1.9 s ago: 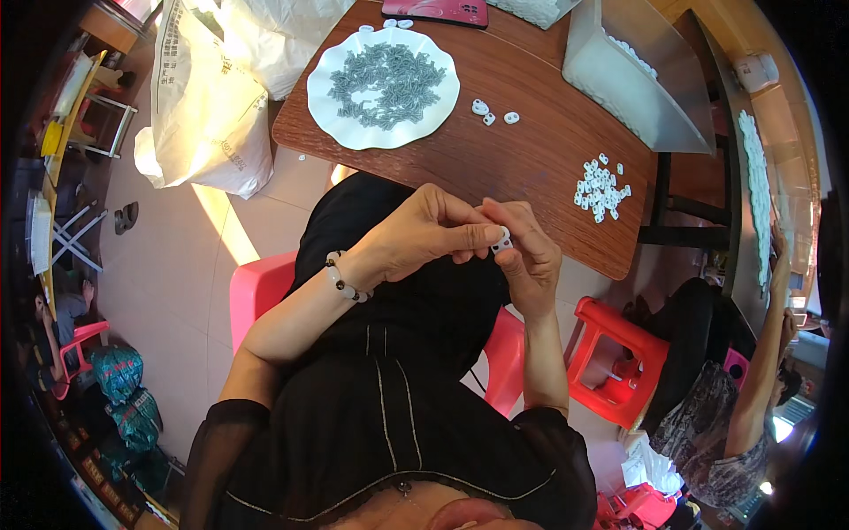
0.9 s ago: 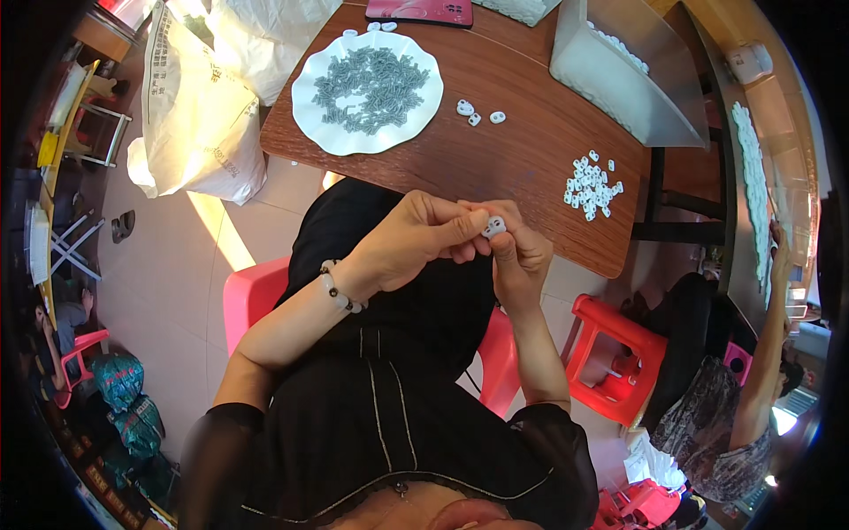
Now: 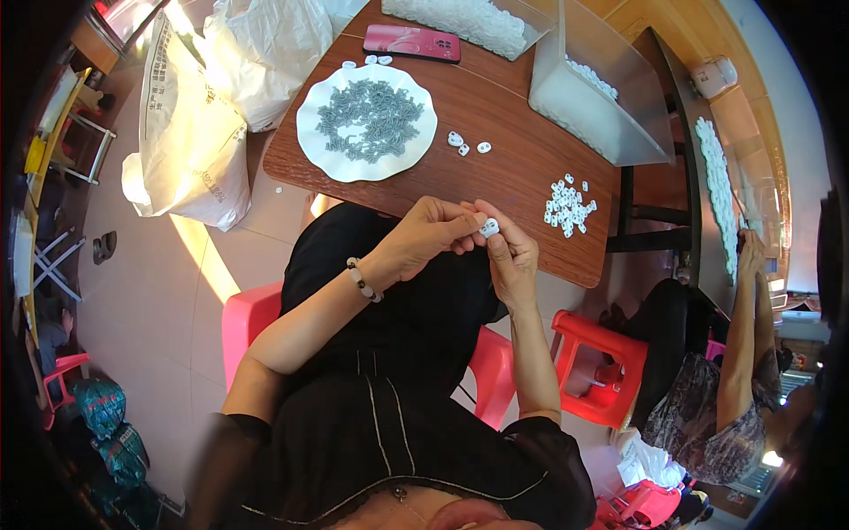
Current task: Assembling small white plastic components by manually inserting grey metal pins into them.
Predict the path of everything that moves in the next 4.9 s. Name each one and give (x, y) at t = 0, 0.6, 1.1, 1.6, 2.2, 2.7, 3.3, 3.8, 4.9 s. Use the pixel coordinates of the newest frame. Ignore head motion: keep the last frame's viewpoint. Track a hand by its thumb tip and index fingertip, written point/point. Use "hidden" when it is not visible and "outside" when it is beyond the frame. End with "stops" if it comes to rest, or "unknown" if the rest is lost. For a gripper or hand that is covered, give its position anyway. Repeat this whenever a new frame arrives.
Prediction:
white two-hole plastic cord lock: (490, 228) (552, 160) hidden hidden hidden hidden hidden hidden hidden
small white plastic insert: (463, 150) (463, 150) (463, 150) (463, 150) (458, 148) (451, 156) (461, 182) (469, 206) hidden
white oval plastic shell: (455, 139) (455, 139) (455, 139) (455, 139) (466, 152) (475, 162) stops
left hand: (481, 215)/(482, 238) (462, 192)/(459, 218) (461, 196)/(456, 221) (462, 198)/(458, 221) (461, 198)/(462, 210) (457, 205)/(461, 204) (453, 202)/(459, 202) (462, 209)/(464, 208) (476, 196)/(476, 188)
right hand: (492, 236)/(479, 203) (558, 159)/(550, 147) (585, 96)/(585, 94) (466, 157)/(471, 139) (467, 141)/(467, 139) (476, 164)/(482, 154) (456, 158)/(459, 151) (477, 203)/(476, 193) (502, 214)/(506, 219)

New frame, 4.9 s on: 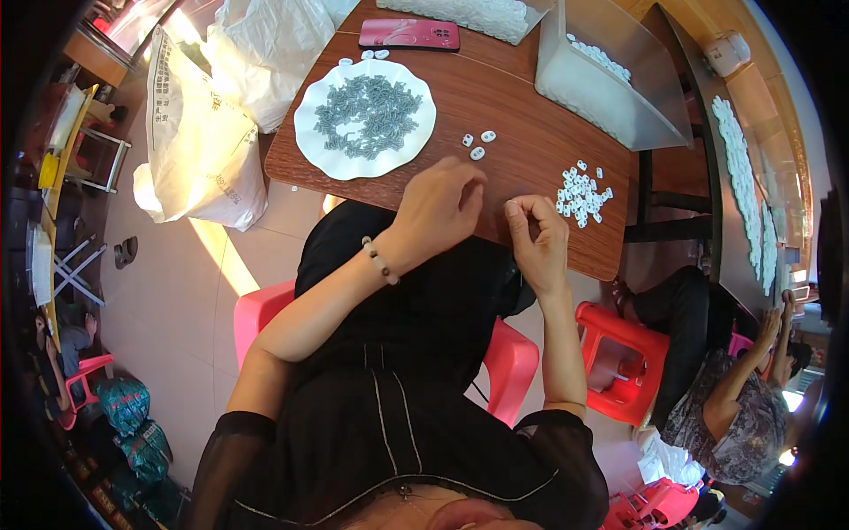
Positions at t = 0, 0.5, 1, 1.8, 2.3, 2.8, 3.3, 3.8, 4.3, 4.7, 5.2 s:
small white plastic insert: hidden hidden hidden (443, 159) (433, 146) (494, 197) (502, 198) (496, 200) (491, 204) (489, 203) (501, 198)
small grey metal spring pin: hidden hidden hidden hidden (418, 148) (443, 165) (467, 181) (488, 196) (485, 202) (483, 201) (490, 198)
left hand: (480, 188)/(479, 179) (466, 160)/(465, 151) (373, 119)/(370, 116) (377, 109)/(377, 114) (410, 145)/(412, 152) (476, 189)/(473, 196) (482, 194)/(477, 201) (482, 198)/(478, 203) (480, 202)/(475, 207) (478, 200)/(475, 205) (469, 192)/(474, 198)
right hand: (508, 206)/(512, 210) (512, 217)/(516, 224) (493, 217)/(500, 223) (444, 161)/(446, 164) (438, 148)/(435, 155) (500, 197)/(495, 205) (503, 203)/(505, 209) (498, 204)/(500, 212) (493, 208)/(496, 213) (491, 206)/(491, 211) (505, 201)/(500, 211)

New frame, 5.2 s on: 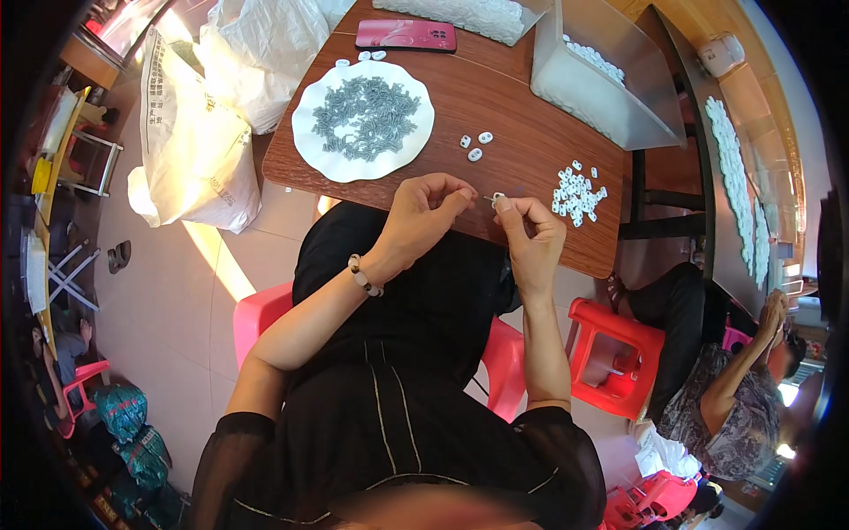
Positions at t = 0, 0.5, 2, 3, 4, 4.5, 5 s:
small white plastic insert: (499, 199) (495, 202) (513, 209) (515, 209) (493, 219) stops
white oval plastic shell: (486, 136) (486, 136) (485, 137) (491, 175) (470, 213) stops
small grey metal spring pin: (488, 199) (487, 202) (504, 209) (506, 210) (483, 219) stops
left hand: (468, 193)/(473, 199) (479, 199)/(481, 204) (481, 145)/(477, 133) (485, 167)/(494, 168) (466, 209)/(475, 214) (462, 205)/(474, 209) (468, 209)/(477, 212)
right hand: (503, 202)/(498, 211) (498, 205)/(495, 214) (516, 212)/(512, 219) (523, 214)/(511, 216) (498, 223)/(493, 228) (497, 223)/(497, 230) (495, 226)/(498, 237)

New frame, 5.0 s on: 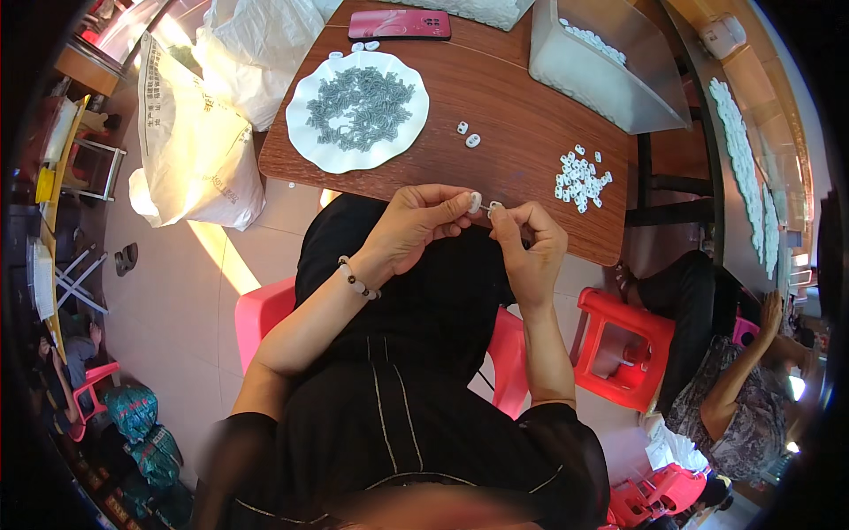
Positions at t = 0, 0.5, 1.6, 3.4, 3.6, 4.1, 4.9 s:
white oval plastic shell: (475, 201) (474, 203) (491, 226) (502, 243) (501, 246) (502, 218) (504, 221)
left hand: (466, 196)/(476, 199) (465, 200)/(473, 200) (482, 209)/(484, 220) (492, 236)/(495, 247) (491, 239)/(496, 250) (490, 212)/(499, 228) (493, 216)/(501, 229)
right hand: (495, 214)/(498, 224) (494, 215)/(498, 226) (480, 241)/(486, 199) (486, 259)/(482, 218) (486, 260)/(481, 221) (498, 233)/(484, 199) (504, 234)/(486, 199)

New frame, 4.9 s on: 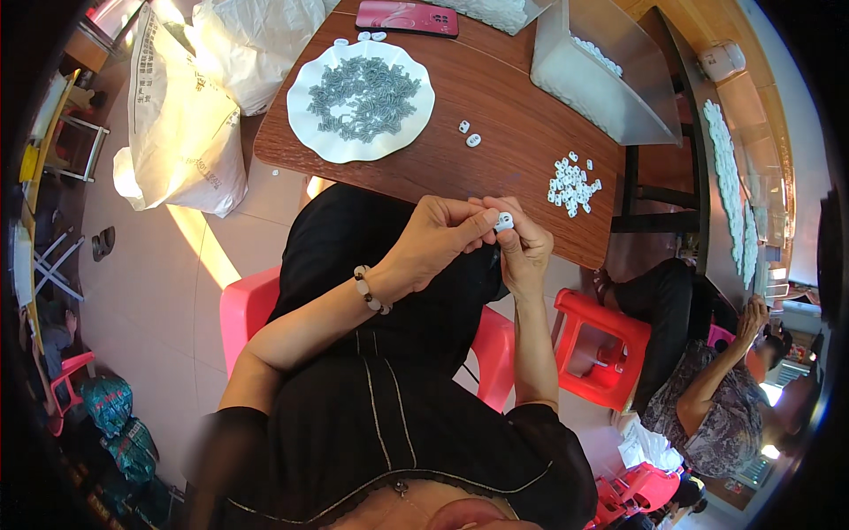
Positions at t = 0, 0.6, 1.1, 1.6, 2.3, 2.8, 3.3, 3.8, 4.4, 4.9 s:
small white plastic insert: (464, 126) (464, 126) (464, 126) (464, 126) (462, 125) (471, 126) (474, 175) hidden hidden hidden
small grey metal spring pin: hidden hidden hidden hidden hidden hidden hidden hidden (415, 142) (457, 195)
left hand: (494, 216)/(500, 229) (493, 213)/(497, 232) (482, 200)/(489, 224) (447, 170)/(455, 191) (450, 174)/(457, 196) (454, 183)/(462, 198) (370, 113)/(368, 101) (367, 92)/(371, 93) (413, 131)/(426, 111) (458, 187)/(465, 172)
right hand: (504, 234)/(486, 199) (500, 236)/(488, 191) (502, 218)/(497, 193) (634, 68)/(645, 62) (464, 133)/(472, 122) (480, 123)/(478, 128) (482, 171)/(476, 171) (457, 153)/(454, 147) (422, 150)/(422, 142) (458, 203)/(459, 195)

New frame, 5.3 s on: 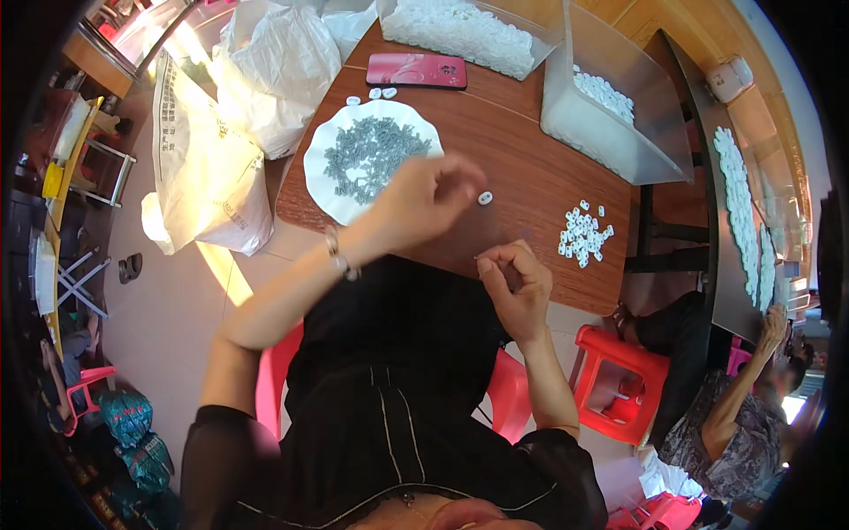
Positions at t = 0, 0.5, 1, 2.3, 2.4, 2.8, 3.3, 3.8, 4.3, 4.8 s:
small grey metal spring pin: (475, 257) (472, 275) (490, 261) (483, 267) (483, 268) (486, 266) hidden hidden hidden hidden
handful of white plastic shells: hidden hidden hidden outside outside outside outside (493, 146) (507, 170) (505, 182)
left hand: (471, 188)/(478, 184) (496, 24)/(481, 17) (469, 50)/(475, 31) outside outside outside outside (508, 151)/(501, 151) (501, 185)/(497, 161) (525, 162)/(519, 139)
right hand: (481, 263)/(484, 259) (485, 276)/(486, 276) (497, 267)/(501, 264) (492, 270)/(495, 269) (492, 269)/(495, 268) (493, 269)/(498, 268) (517, 251)/(516, 253) (515, 236)/(516, 237) (522, 211)/(523, 214) (566, 175)/(558, 174)

